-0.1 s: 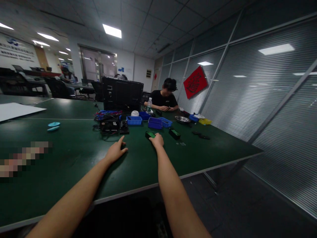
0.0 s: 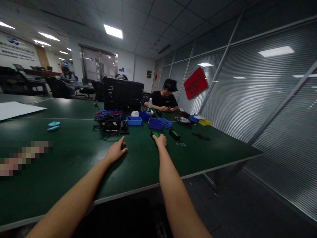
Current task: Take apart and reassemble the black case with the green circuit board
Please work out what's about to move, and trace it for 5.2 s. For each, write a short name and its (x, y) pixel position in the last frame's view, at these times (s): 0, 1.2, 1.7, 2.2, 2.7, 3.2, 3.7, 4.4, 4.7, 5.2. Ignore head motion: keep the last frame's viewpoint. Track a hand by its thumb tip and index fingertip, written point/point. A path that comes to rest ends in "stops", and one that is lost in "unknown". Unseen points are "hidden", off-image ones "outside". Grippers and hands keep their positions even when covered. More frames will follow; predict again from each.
black plastic case: (155, 136) (130, 140) (114, 145) (58, 144) (59, 145) (120, 142) (135, 140) (145, 138) (125, 143) (122, 142)
green circuit board: (156, 134) (130, 137) (114, 141) (57, 141) (57, 141) (119, 139) (137, 137) (146, 135) hidden hidden
left hand: (127, 149)/(124, 137) (130, 144)/(129, 136) (112, 150)/(114, 143) (59, 148)/(55, 143) (62, 148)/(58, 144) (123, 146)/(121, 140) (124, 146)/(124, 138) (124, 146)/(124, 138) (121, 140)/(117, 136) (127, 145)/(120, 136)
right hand: (154, 136)/(161, 135) (138, 137)/(139, 140) (141, 139)/(141, 141) (142, 140)/(140, 141) (141, 140)/(140, 141) (141, 139)/(140, 141) (136, 143)/(140, 137) (146, 140)/(150, 136) (123, 150)/(126, 138) (130, 145)/(125, 141)

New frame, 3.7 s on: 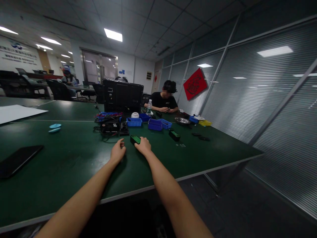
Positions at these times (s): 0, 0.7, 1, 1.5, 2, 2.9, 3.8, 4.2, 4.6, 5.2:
black plastic case: (135, 141) (145, 139) (125, 145) (122, 143) (108, 141) (135, 139) (142, 134) (142, 139) (139, 142) (137, 142)
green circuit board: (136, 139) (146, 137) hidden hidden hidden hidden (154, 137) stops
left hand: (124, 147)/(123, 139) (124, 147)/(123, 140) (121, 141)/(117, 138) (127, 146)/(120, 138) (109, 141)/(105, 140) (124, 147)/(125, 141) (126, 149)/(128, 144) stops
right hand: (135, 144)/(140, 139) (145, 141)/(149, 137) (123, 151)/(125, 140) (129, 147)/(125, 143) (131, 147)/(128, 143) (136, 144)/(139, 138) (142, 138)/(146, 131) (140, 143)/(145, 136) (143, 136)/(144, 139) (138, 139)/(140, 139)

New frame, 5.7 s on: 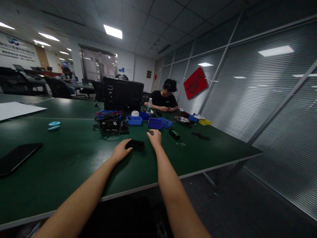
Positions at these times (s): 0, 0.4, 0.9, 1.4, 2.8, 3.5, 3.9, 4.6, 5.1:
black plastic case: (136, 145) (136, 146) (135, 145) (135, 145) (134, 145) (151, 137) (146, 137) (137, 138) (127, 141)
green circuit board: (152, 134) (150, 135) (149, 135) (147, 137) (134, 142) (152, 134) (145, 135) hidden hidden
right hand: (148, 133)/(149, 130) (152, 136)/(154, 134) (151, 138)/(152, 135) (146, 139)/(150, 134) (139, 143)/(139, 136) (153, 135)/(157, 136) (148, 138)/(150, 135) (135, 141)/(139, 137) (132, 142)/(130, 141)

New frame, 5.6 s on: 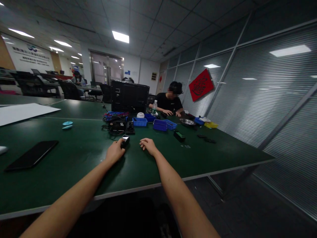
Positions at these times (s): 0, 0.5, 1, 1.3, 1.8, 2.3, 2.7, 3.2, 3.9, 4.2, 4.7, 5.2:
black plastic case: (125, 142) (71, 139) (95, 141) (125, 141) (141, 139) (153, 135) (145, 133) (139, 142) (141, 146) (141, 146) (140, 146) (140, 144)
left hand: (123, 149)/(124, 141) (76, 144)/(71, 139) (101, 146)/(95, 140) (130, 148)/(127, 141) (136, 148)/(135, 136) (136, 148)/(135, 138) (135, 147)/(133, 138) (133, 146)/(132, 137) (134, 147)/(135, 140) (134, 147)/(135, 140) (134, 147)/(135, 140) (137, 143)/(133, 139)
right hand: (141, 142)/(140, 141) (141, 142)/(140, 141) (141, 142)/(140, 142) (140, 142)/(139, 142) (140, 142)/(143, 136) (152, 138)/(156, 137) (147, 136)/(149, 133) (141, 145)/(141, 140) (155, 138)/(156, 137) (156, 139)/(160, 137) (157, 136)/(155, 139) (154, 138)/(159, 136)

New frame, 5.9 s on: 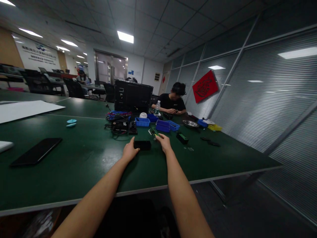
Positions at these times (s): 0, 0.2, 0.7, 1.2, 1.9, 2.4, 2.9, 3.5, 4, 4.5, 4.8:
black plastic case: (142, 145) (142, 145) (143, 146) (143, 146) (157, 140) (153, 139) (149, 139) (135, 141) (126, 141) (75, 137) (66, 136)
green circuit board: (154, 134) (146, 135) (144, 140) (144, 143) (158, 137) hidden hidden hidden hidden hidden hidden
left hand: (138, 149)/(134, 137) (138, 149)/(133, 137) (138, 148)/(134, 136) (138, 148)/(134, 137) (138, 149)/(136, 138) (138, 149)/(137, 139) (138, 148)/(137, 139) (140, 145)/(136, 139) (126, 147)/(127, 141) (78, 140)/(74, 137) (69, 140)/(65, 137)
right hand: (156, 136)/(157, 133) (150, 139)/(150, 133) (147, 143)/(147, 137) (146, 146)/(147, 140) (161, 139)/(162, 138) (153, 143)/(157, 139) (150, 138)/(152, 136) (143, 142)/(141, 140) (145, 142)/(144, 141) stops

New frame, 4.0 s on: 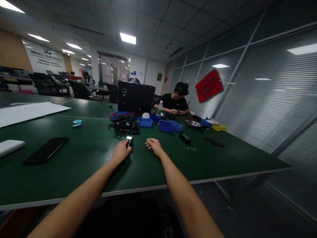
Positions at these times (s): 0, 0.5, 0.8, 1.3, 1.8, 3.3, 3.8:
black plastic case: (129, 141) (81, 136) (73, 136) (108, 138) (143, 140) (169, 135) (167, 137)
left hand: (129, 147)/(130, 140) (84, 140)/(80, 136) (75, 139)/(72, 136) (112, 142)/(110, 137) (145, 147)/(143, 139) (140, 147)/(139, 152) (140, 148)/(139, 152)
right hand: (147, 141)/(146, 140) (147, 142)/(146, 141) (147, 142)/(146, 141) (147, 142)/(146, 141) (147, 140)/(146, 137) (171, 135)/(170, 136) (164, 139)/(169, 137)

